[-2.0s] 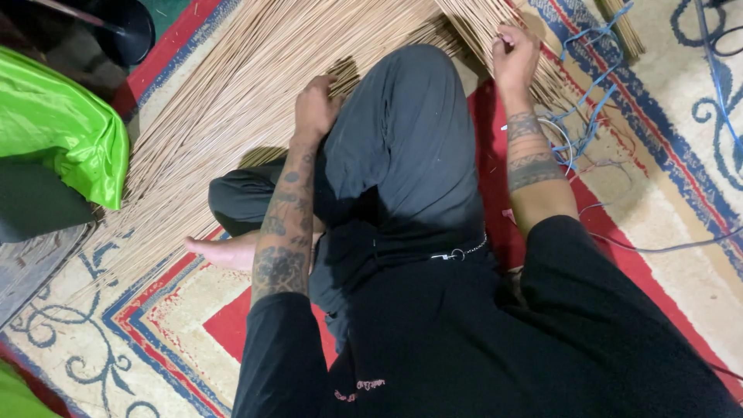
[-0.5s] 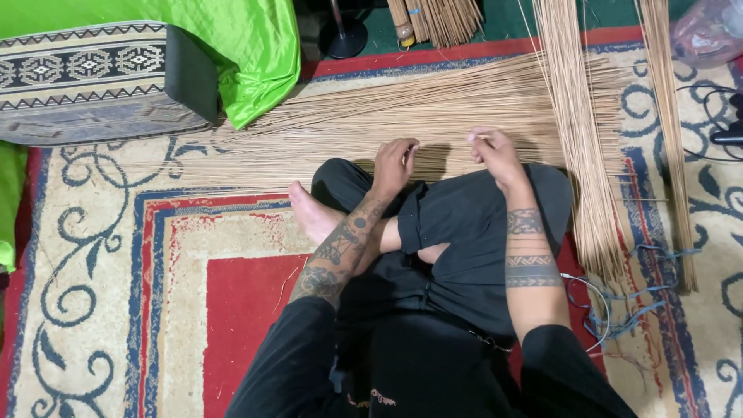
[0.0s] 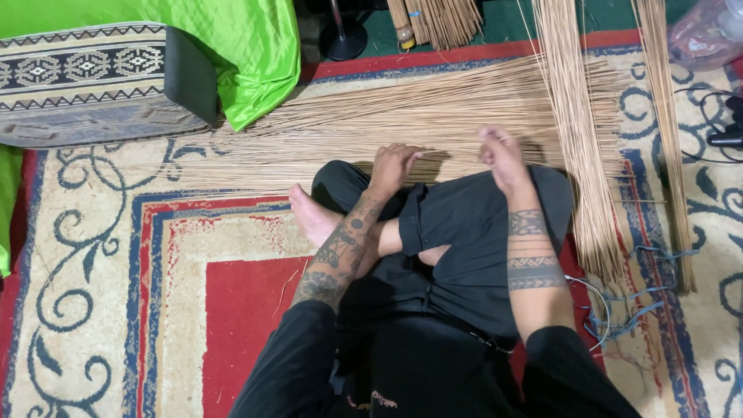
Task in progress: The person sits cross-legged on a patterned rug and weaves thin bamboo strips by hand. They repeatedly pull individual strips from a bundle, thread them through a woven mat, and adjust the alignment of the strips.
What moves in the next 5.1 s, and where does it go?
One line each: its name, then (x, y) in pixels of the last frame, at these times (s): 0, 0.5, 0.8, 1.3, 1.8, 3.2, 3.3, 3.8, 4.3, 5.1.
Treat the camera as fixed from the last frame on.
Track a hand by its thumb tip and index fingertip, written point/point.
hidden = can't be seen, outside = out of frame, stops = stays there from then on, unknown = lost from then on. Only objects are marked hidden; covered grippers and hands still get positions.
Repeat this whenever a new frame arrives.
thin bamboo strip: (412, 146) (450, 143) (470, 141) (501, 147) (502, 152) (468, 132) (461, 133) (456, 139) (443, 132) (376, 139)
left hand: (417, 155)/(421, 153) (418, 152)/(419, 153) (422, 160)/(422, 159) (424, 161)/(426, 157) (378, 129)/(384, 124) (351, 122)/(354, 112) (334, 126)/(337, 118) (401, 142)/(403, 124) (370, 119)/(373, 118) (385, 129)/(391, 127)
right hand: (481, 134)/(480, 131) (506, 122)/(512, 128) (526, 115)/(499, 125) (459, 140)/(451, 140) (466, 139)/(458, 135) (483, 131)/(477, 124) (499, 125)/(489, 119) (470, 139)/(463, 132) (494, 128)/(486, 123) (502, 125)/(495, 125)

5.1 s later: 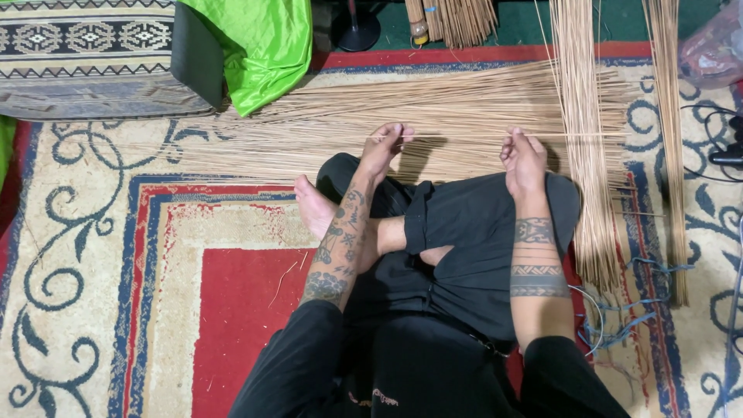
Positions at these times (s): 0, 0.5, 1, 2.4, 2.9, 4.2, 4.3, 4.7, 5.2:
thin bamboo strip: (389, 136) (320, 135) (252, 142) (503, 138) (489, 139) (395, 135) (394, 138) (405, 133) (445, 137)
left hand: (398, 125)/(404, 125) (395, 125)/(399, 126) (390, 121)/(391, 125) (369, 117)/(375, 121) (406, 131)/(413, 128) (323, 123)/(317, 141) (319, 127)/(321, 142) (384, 125)/(387, 128) (374, 132)/(355, 135)
right hand: (516, 129)/(509, 129) (523, 132)/(540, 127) (476, 144)/(477, 140) (517, 129)/(514, 128) (489, 140)/(482, 136) (569, 140)/(546, 143) (577, 142)/(552, 145) (526, 130)/(519, 131) (530, 132)/(516, 134)

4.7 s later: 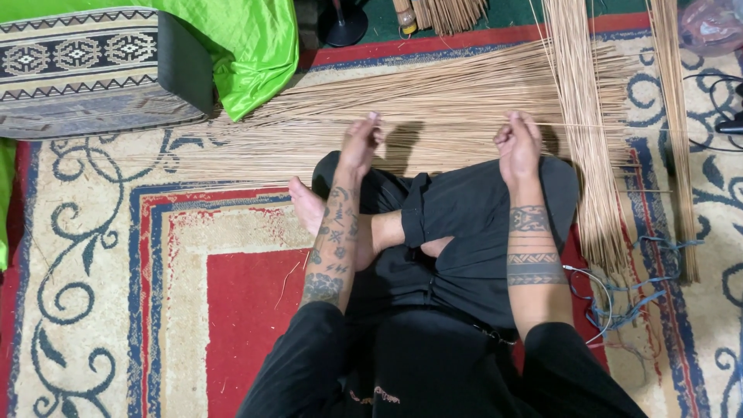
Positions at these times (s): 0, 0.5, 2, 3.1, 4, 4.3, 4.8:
thin bamboo strip: (395, 123) (437, 124) (603, 156) hidden hidden hidden hidden
thin bamboo strip: hidden hidden hidden (424, 124) (403, 106) (462, 138) (497, 149)
left hand: (373, 117)/(377, 120) (365, 125)/(347, 129) (430, 175)/(424, 166) (414, 127)/(420, 125) (391, 119)/(405, 106) (469, 151)/(480, 140) (454, 159)/(456, 152)
right hand: (517, 111)/(510, 113) (522, 112)/(508, 116) (607, 202)/(608, 188) (587, 117)/(589, 112) (470, 141)/(471, 128) (564, 121)/(559, 118) (545, 133)/(531, 140)

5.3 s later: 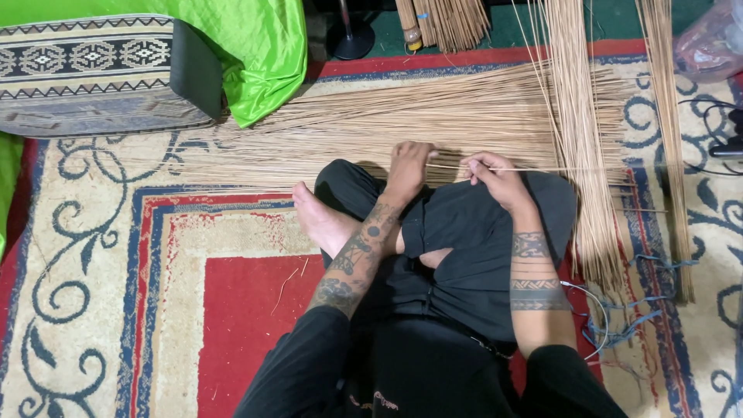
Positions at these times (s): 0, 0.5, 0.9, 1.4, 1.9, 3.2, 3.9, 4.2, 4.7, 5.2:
thin bamboo strip: (488, 170) (494, 147) (491, 154) (493, 147) (493, 143) (490, 151) (484, 144) (476, 144) (448, 138) (371, 151)
left hand: (433, 156)/(434, 151) (390, 131)/(387, 126) (369, 127)/(378, 128) (344, 126)/(345, 121) (344, 130)/(347, 120) (408, 137)/(415, 130) (346, 125)/(351, 124) (390, 130)/(395, 120) (379, 128)/(381, 115) (404, 137)/(411, 126)
right hand: (471, 162)/(463, 161) (526, 137)/(509, 144) (500, 148)/(492, 149) (538, 137)/(519, 138) (541, 137)/(523, 134) (491, 148)/(481, 142) (537, 138)/(522, 137) (503, 142)/(493, 139) (512, 140)/(502, 138) (509, 138)/(502, 141)

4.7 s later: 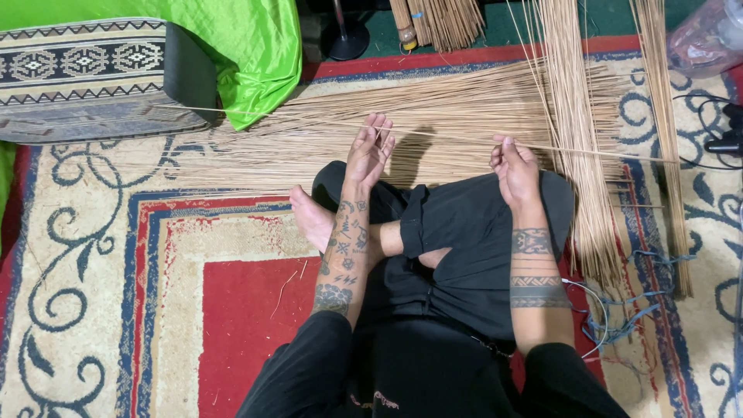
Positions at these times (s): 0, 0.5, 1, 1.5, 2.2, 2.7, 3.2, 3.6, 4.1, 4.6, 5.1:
thin bamboo strip: (441, 137) (365, 151) (318, 133) (269, 129) (222, 117) (220, 99) (221, 102) (219, 81) (249, 53) (227, 76) (208, 117)
left hand: (372, 128)/(374, 115) (398, 137)/(405, 125) (397, 134)/(403, 127) (348, 125)/(348, 115) (337, 123)/(338, 122) (339, 123)/(338, 117) (357, 125)/(356, 123) (396, 136)/(393, 137) (419, 145)/(423, 144) (416, 144)/(423, 138) (400, 136)/(402, 131)
right hand: (506, 137)/(495, 135) (501, 135)/(495, 138) (514, 135)/(503, 134) (500, 138)/(498, 136) (461, 164)/(463, 145) (464, 162)/(456, 154) (461, 162)/(454, 155) (458, 164)/(452, 156) (455, 165)/(446, 164) (451, 167)/(445, 160) (457, 164)/(459, 151)

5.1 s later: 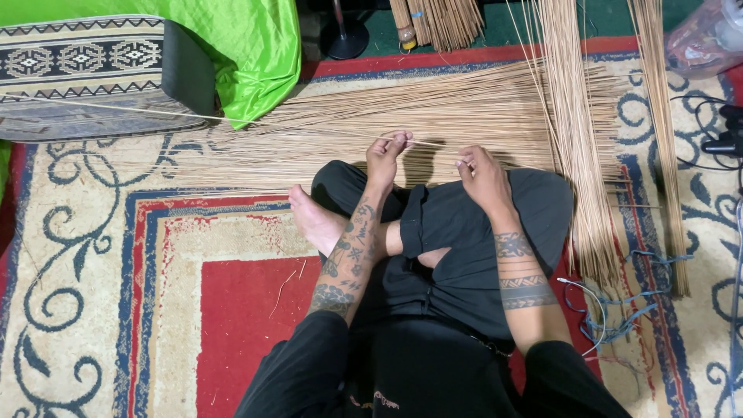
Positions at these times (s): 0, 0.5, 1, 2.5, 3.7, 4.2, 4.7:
thin bamboo strip: (209, 116) (296, 33) (631, 46) (570, 186) (566, 178) (565, 177) (642, 168)
left hand: (402, 136)/(404, 131) (438, 158)/(432, 138) (438, 156)/(441, 144) (372, 130)/(376, 123) (371, 134)/(371, 129) (366, 127)/(371, 132) (424, 164)/(417, 157)
right hand: (458, 165)/(460, 152) (457, 162)/(454, 156) (465, 156)/(469, 154) (476, 150)/(466, 152) (473, 154)/(466, 150) (473, 152)/(464, 149) (486, 148)/(477, 144)

